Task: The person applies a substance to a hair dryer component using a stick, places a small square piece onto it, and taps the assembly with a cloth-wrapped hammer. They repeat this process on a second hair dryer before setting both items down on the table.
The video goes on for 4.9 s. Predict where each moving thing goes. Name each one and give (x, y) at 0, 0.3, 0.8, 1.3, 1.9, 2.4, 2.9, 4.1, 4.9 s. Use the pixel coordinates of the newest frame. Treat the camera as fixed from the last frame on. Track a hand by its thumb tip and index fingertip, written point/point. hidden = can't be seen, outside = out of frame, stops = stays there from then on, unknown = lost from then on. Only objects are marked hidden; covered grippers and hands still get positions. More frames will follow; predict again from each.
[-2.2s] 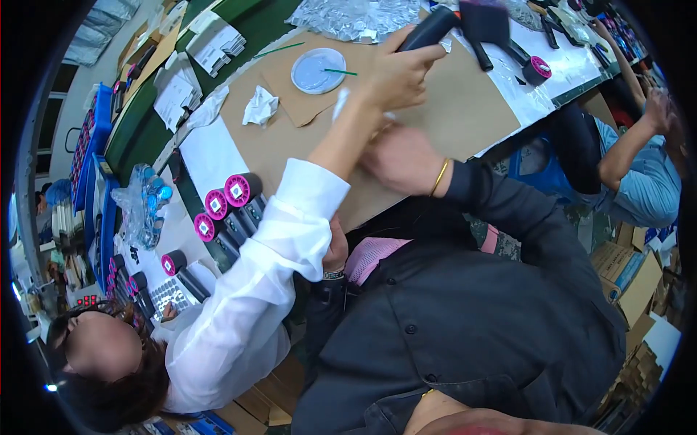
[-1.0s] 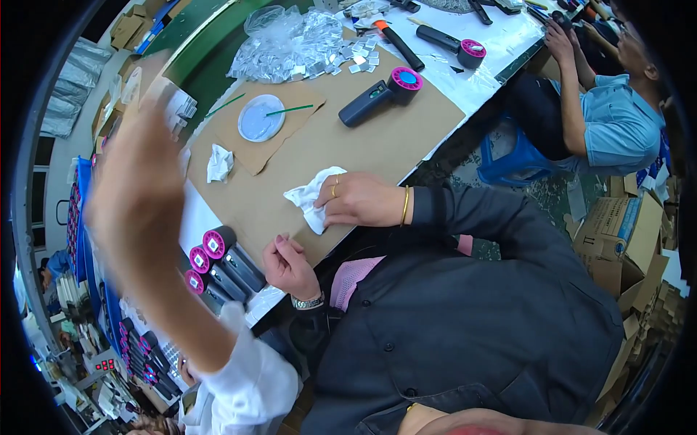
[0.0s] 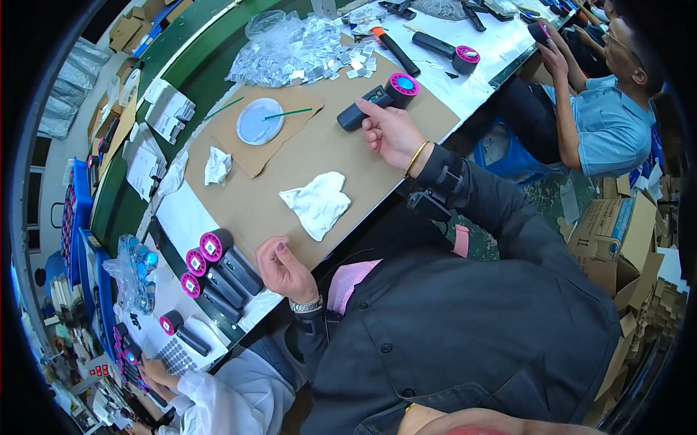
black handheld fan-like dryer with pink head: (379, 101) (379, 105) (397, 99) (511, 46) (484, 42) stops
black handheld fan-like dryer with pink head: hidden hidden hidden hidden (393, 120) (393, 120) (393, 120) (365, 133) (331, 175)
left hand: (277, 244)/(282, 241) (276, 243)/(281, 242) (274, 244)/(280, 242) (271, 245)/(277, 245) (309, 152)/(322, 143) (377, 131)/(382, 120) (305, 212)/(304, 213) (293, 226)/(296, 219) (316, 180)/(330, 194)
right hand: (359, 102)/(366, 114) (363, 110)/(372, 118) (385, 122)/(378, 110) (504, 47)/(500, 49) (484, 36)/(475, 42) (478, 41)/(485, 43) (449, 88)/(438, 91) (374, 156)/(373, 145) (352, 202)/(347, 181)

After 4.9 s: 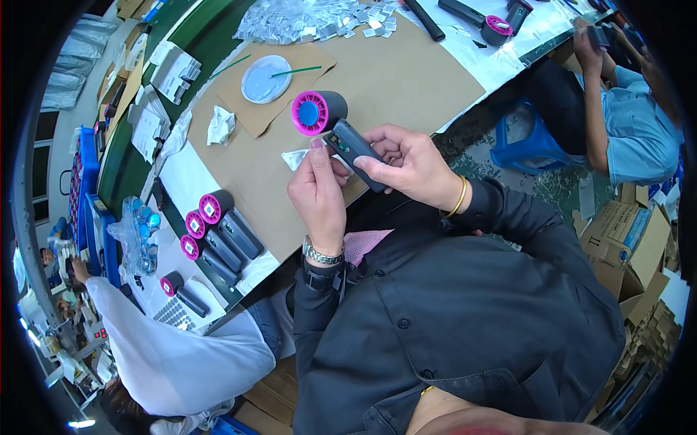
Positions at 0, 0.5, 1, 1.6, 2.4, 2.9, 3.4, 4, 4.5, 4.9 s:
black handheld fan-like dryer with pink head: (340, 137) (344, 137) (444, 50) (632, 83) (540, 32) (529, 27) stops
black handheld fan-like dryer with pink head: (477, 18) (477, 18) (477, 18) (477, 18) (477, 18) (477, 18) (477, 18) (477, 18) (470, 15) (424, 47)
white cloth: (295, 159) (295, 159) (295, 159) (295, 159) (295, 159) (295, 159) (295, 159) (295, 159) (328, 166) (293, 166)
left hand: (322, 141)/(337, 157) (339, 139)/(343, 158) (335, 147)/(339, 148) (315, 152)/(324, 152) (306, 176)/(315, 171) (303, 176)/(315, 172) (304, 178)/(315, 174) (321, 183)/(319, 179) (346, 178)/(323, 155) (315, 183)/(304, 171)
right hand: (359, 167)/(357, 145) (365, 172)/(362, 144) (455, 97)/(446, 75) (625, 105)/(606, 74) (544, 36)/(535, 40) (529, 29)/(526, 37) (530, 34)/(530, 40) (437, 60)/(441, 56) (468, 26)/(474, 15) (431, 53)/(416, 32)

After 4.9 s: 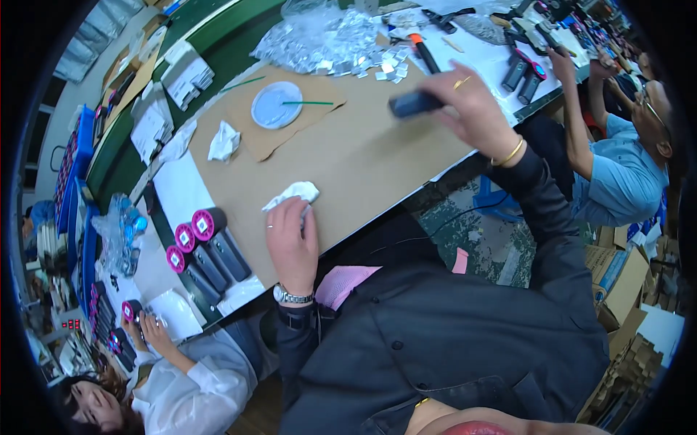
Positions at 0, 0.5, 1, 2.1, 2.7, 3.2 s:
black handheld fan-like dryer with pink head: (430, 100) (317, 198) (319, 201) (309, 195) stops
white cloth: (293, 197) (254, 212) stops
left hand: (309, 216)/(300, 203) (283, 227)/(275, 217) (293, 189)/(285, 174) (305, 201)/(303, 185) stops
right hand: (436, 105)/(426, 84) (341, 215)/(319, 216) (351, 236)/(326, 211) (319, 92)/(324, 84) (325, 91)/(330, 92) (320, 91)/(323, 96)

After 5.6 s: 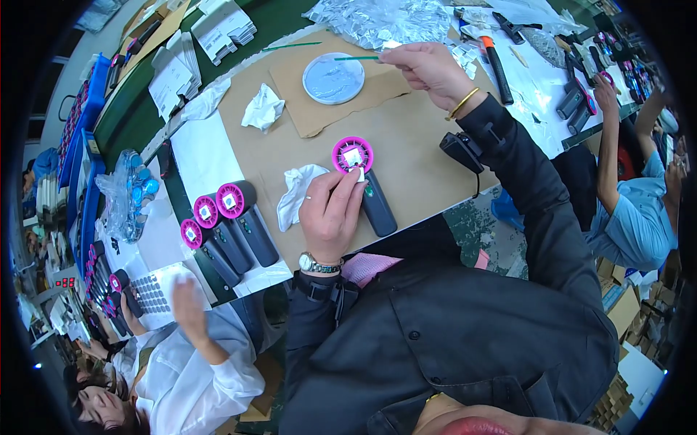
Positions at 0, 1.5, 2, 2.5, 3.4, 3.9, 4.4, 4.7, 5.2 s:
thin green stick: (359, 59) (383, 168) (378, 167) (374, 168) (389, 159) (390, 157) (391, 153) (400, 165) (390, 176)
right hand: (384, 56)/(379, 60) (432, 186)/(414, 178) (429, 186)/(409, 176) (428, 192)/(407, 176) (424, 166)/(415, 160) (422, 162)/(416, 155) (423, 159)/(416, 151) (433, 168)/(427, 160) (431, 181)/(419, 174)

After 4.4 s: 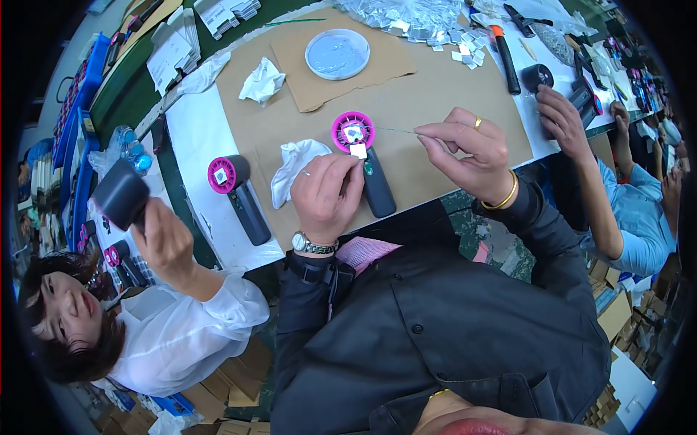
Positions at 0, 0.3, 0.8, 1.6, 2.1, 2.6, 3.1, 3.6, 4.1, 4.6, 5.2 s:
thin green stick: (394, 130) (404, 143) (393, 155) (394, 159) (406, 139) (373, 56) (375, 67) stops
small silver square piece: hidden hidden hidden hidden hidden hidden hidden (460, 56) (443, 106) (432, 115) (410, 132)
left hand: (358, 165)/(354, 161) (357, 166)/(354, 160) (353, 162)/(348, 157) (353, 161)/(347, 156) (357, 163)/(351, 158) (363, 166)/(346, 158) (349, 170)/(333, 165) (352, 168)/(333, 160) (350, 165)/(333, 159) (349, 167)/(331, 159) (334, 166)/(320, 161)
right hand: (428, 139)/(422, 129) (438, 149)/(433, 138) (435, 162)/(423, 153) (440, 174)/(427, 172) (437, 141)/(432, 134) (395, 65)/(391, 57) (469, 47)/(468, 41) (457, 58)/(458, 51) (450, 109)/(445, 101) (438, 121)/(434, 110) (418, 137)/(418, 132)

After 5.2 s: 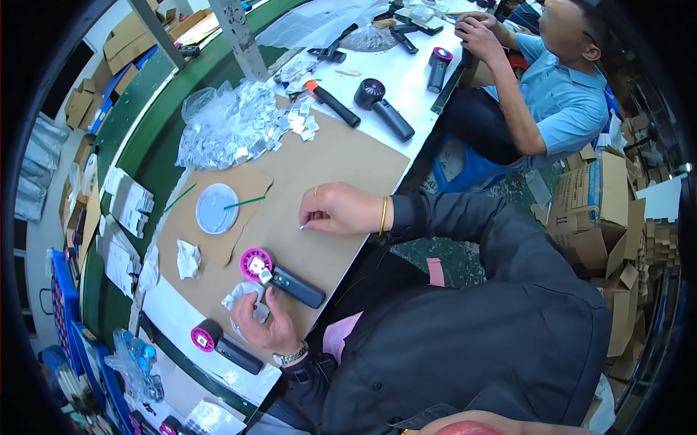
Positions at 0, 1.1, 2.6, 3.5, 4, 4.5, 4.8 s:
small silver square piece: (302, 227) (252, 263) stops
left hand: (269, 290)/(255, 295) (282, 278)/(230, 269) (277, 270)/(235, 265) (277, 267)/(247, 270) (274, 272)/(244, 271) (272, 278)/(236, 271) (270, 285)/(237, 275)
right hand: (309, 227)/(307, 223) (253, 258)/(250, 253) (259, 258)/(254, 240) (261, 260)/(255, 242) (262, 260)/(252, 243) (317, 198)/(320, 195) (303, 238)/(303, 230)

